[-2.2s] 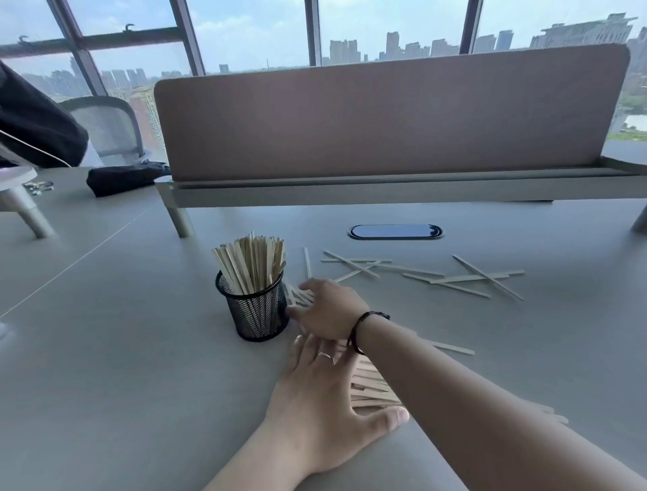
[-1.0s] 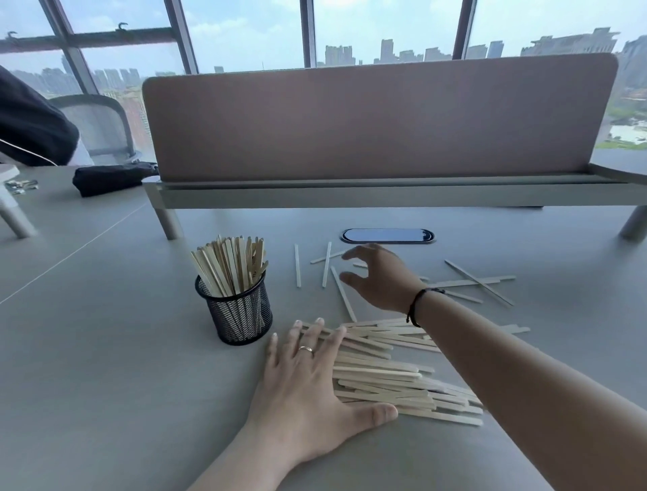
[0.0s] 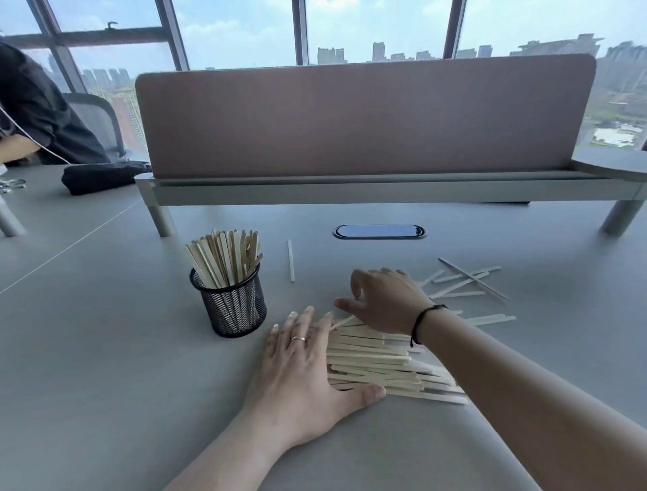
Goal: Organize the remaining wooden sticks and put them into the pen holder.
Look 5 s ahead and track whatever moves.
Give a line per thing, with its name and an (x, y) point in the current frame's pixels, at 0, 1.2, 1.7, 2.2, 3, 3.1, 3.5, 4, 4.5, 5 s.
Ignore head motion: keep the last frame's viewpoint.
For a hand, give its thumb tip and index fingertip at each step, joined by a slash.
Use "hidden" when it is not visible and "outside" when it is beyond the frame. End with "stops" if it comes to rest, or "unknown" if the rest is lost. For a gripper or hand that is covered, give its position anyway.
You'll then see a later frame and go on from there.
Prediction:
bunch of wooden sticks: (369, 362) (384, 391) (386, 405) (367, 403) (351, 398) (345, 398) (337, 353) (303, 348) (303, 369) (276, 360)
bunch of wooden sticks: hidden hidden hidden hidden hidden hidden (384, 381) (375, 376) (370, 381) (359, 380)
left hand: (382, 390)/(329, 306) (381, 400)/(339, 310) (389, 419)/(354, 323) (383, 409)/(362, 353) (348, 373)/(349, 369) (343, 370)/(343, 368) (322, 335)/(316, 345) (303, 311)/(306, 342) (331, 321)/(303, 360) (313, 311)/(280, 360)
right hand: (337, 297)/(358, 295) (375, 350)/(368, 325) (367, 406)/(356, 320) (356, 374)/(357, 336) (361, 338)/(355, 339) (370, 328)/(361, 333) (405, 298)/(387, 291) (326, 420)/(334, 358) (322, 407)/(363, 365) (322, 401)/(362, 372)

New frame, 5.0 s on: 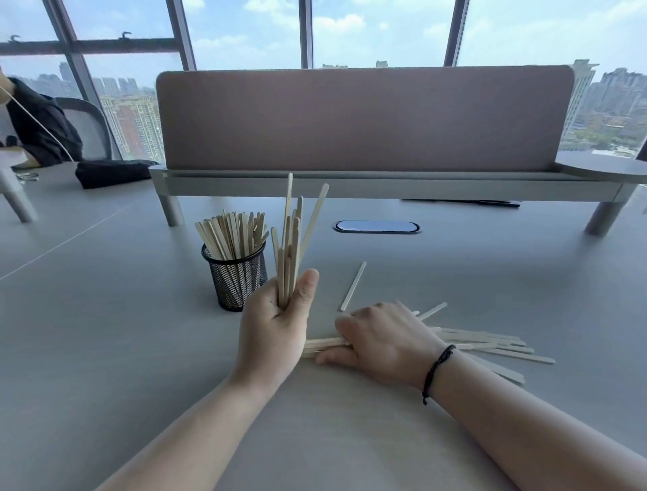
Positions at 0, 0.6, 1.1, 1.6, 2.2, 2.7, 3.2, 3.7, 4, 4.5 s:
bunch of wooden sticks: (288, 263) (260, 256) (283, 265) (279, 266) (301, 280) (306, 290) (292, 299) (279, 293) (268, 287) (263, 281)
bunch of wooden sticks: (354, 345) (363, 311) (357, 307) (379, 245) (350, 268) (357, 271) (349, 266) (356, 303) (296, 190) (227, 212)
left hand: (314, 270)/(283, 316) (288, 266)/(258, 306) (308, 274)/(277, 319) (306, 269)/(277, 318) (325, 286)/(317, 331) (334, 290)/(302, 330) (324, 291)/(303, 329) (305, 271)/(279, 316) (290, 267)/(265, 314) (285, 262)/(259, 304)
right hand: (319, 358)/(356, 340) (346, 327)/(401, 315) (341, 344)/(380, 318) (348, 252)/(387, 285) (314, 265)/(339, 309) (321, 227)/(337, 271) (305, 219)/(300, 258) (317, 256)/(352, 296) (282, 120)/(307, 163) (204, 158)/(220, 188)

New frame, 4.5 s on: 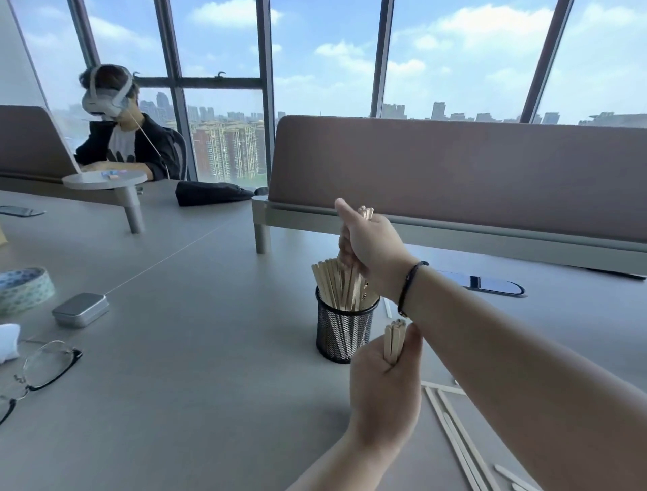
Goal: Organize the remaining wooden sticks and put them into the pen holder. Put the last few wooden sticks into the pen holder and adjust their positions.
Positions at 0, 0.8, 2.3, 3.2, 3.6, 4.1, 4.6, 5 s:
bunch of wooden sticks: (394, 344) (363, 317) hidden hidden hidden hidden hidden hidden
small bunch of wooden sticks: (455, 435) (455, 435) (463, 486) (465, 413) (472, 416) (477, 414) (489, 418) (482, 404)
left hand: (418, 326)/(393, 372) (390, 293)/(380, 350) outside/(570, 455) (446, 331)/(396, 311) (501, 378)/(491, 381) (503, 463)/(469, 361) (547, 480)/(509, 376) (528, 456)/(497, 370)
right hand: (336, 204)/(351, 237) (434, 337)/(418, 315) (557, 463)/(523, 393) (507, 469)/(482, 396) (517, 442)/(498, 410) (579, 403)/(560, 381) (521, 367)/(519, 387) (548, 371)/(526, 368)

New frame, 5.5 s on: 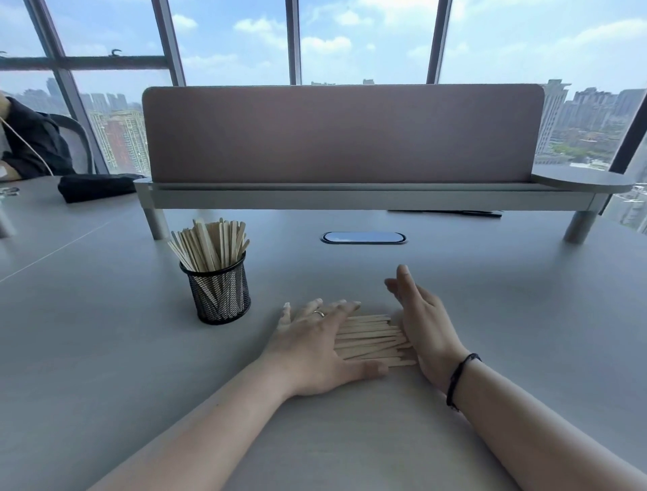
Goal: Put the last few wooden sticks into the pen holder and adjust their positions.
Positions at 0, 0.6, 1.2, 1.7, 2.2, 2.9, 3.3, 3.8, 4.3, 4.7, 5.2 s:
small bunch of wooden sticks: (366, 340) (364, 341) (343, 338) (325, 336) (339, 308) (310, 291) (319, 300) (309, 293) (348, 354) (357, 358) (358, 353)
thin bunch of wooden sticks: hidden hidden hidden hidden (361, 363) (341, 345) (341, 346) (346, 332) (376, 292) (379, 288) (374, 292)
left hand: (386, 369)/(362, 301) (381, 366)/(366, 322) (364, 345)/(359, 332) (349, 331)/(354, 318) (344, 307)/(342, 307) (326, 282)/(301, 309) (337, 291)/(305, 317) (325, 284)/(300, 311) (369, 358)/(365, 345) (342, 338)/(354, 336) (345, 351)/(343, 345)
right hand: (397, 265)/(377, 283) (382, 275)/(363, 293) (350, 315)/(344, 332) (360, 310)/(374, 343) (367, 295)/(363, 311) (346, 343)/(341, 335) (361, 343)/(353, 346) (361, 331)/(361, 337) (375, 302)/(393, 318) (376, 300)/(399, 321) (372, 301)/(398, 324)

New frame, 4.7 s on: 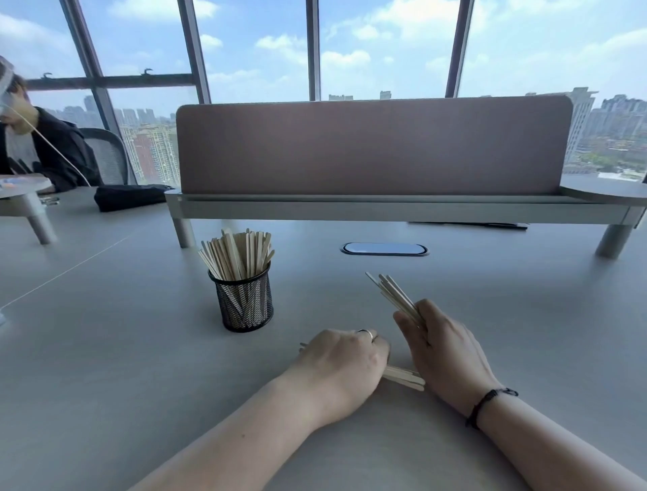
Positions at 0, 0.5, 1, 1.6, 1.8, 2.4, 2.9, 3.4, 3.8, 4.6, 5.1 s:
black mesh pen holder: (244, 299) (244, 299) (244, 299) (244, 299) (244, 299) (244, 299) (244, 299) (244, 299) (244, 299) (259, 325) (269, 325)
small bunch of wooden sticks: (379, 371) (380, 366) (382, 347) (322, 297) (323, 314) (281, 318) (223, 233) (230, 263) hidden hidden hidden
thin bunch of wooden sticks: (402, 301) (398, 304) (415, 299) (429, 298) (423, 322) (342, 340) (237, 208) (236, 257) hidden hidden hidden
left hand: (365, 350)/(376, 349) (368, 363)/(365, 357) (359, 340)/(384, 318) (369, 293)/(322, 327) (370, 298)/(328, 327) (310, 265)/(289, 317) (226, 169)/(228, 210) (221, 213)/(230, 237) (226, 214)/(241, 240) (214, 252)/(257, 260) (278, 329)/(262, 287)
right hand: (399, 313)/(423, 334) (396, 314)/(422, 338) (400, 302)/(432, 331) (390, 292)/(418, 338) (387, 301)/(411, 339) (309, 295)/(342, 334) (225, 159)/(226, 200) (227, 210)/(231, 236) (203, 228)/(213, 235) (225, 256)/(242, 237) (246, 314)/(280, 286)

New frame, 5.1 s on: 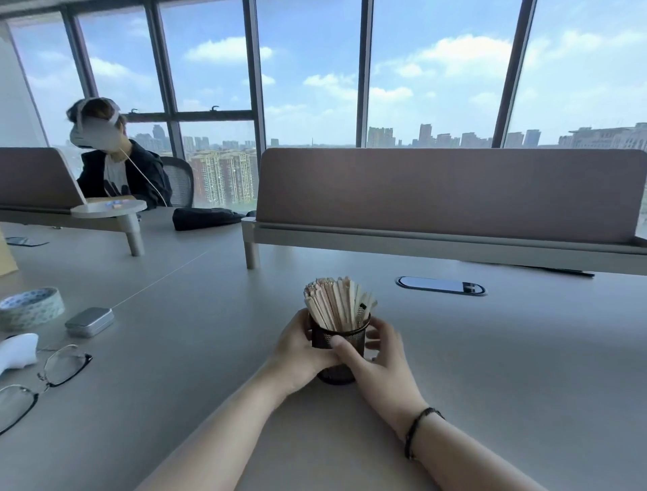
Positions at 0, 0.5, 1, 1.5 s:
black mesh pen holder: (339, 350) (371, 367) (359, 322) (358, 281)
left hand: (356, 356)/(338, 314) (378, 393)/(372, 342) (380, 341)/(352, 320) (357, 293)/(347, 279)
right hand: (333, 339)/(357, 316) (369, 383)/(354, 348) (356, 341)/(371, 309) (352, 289)/(366, 272)

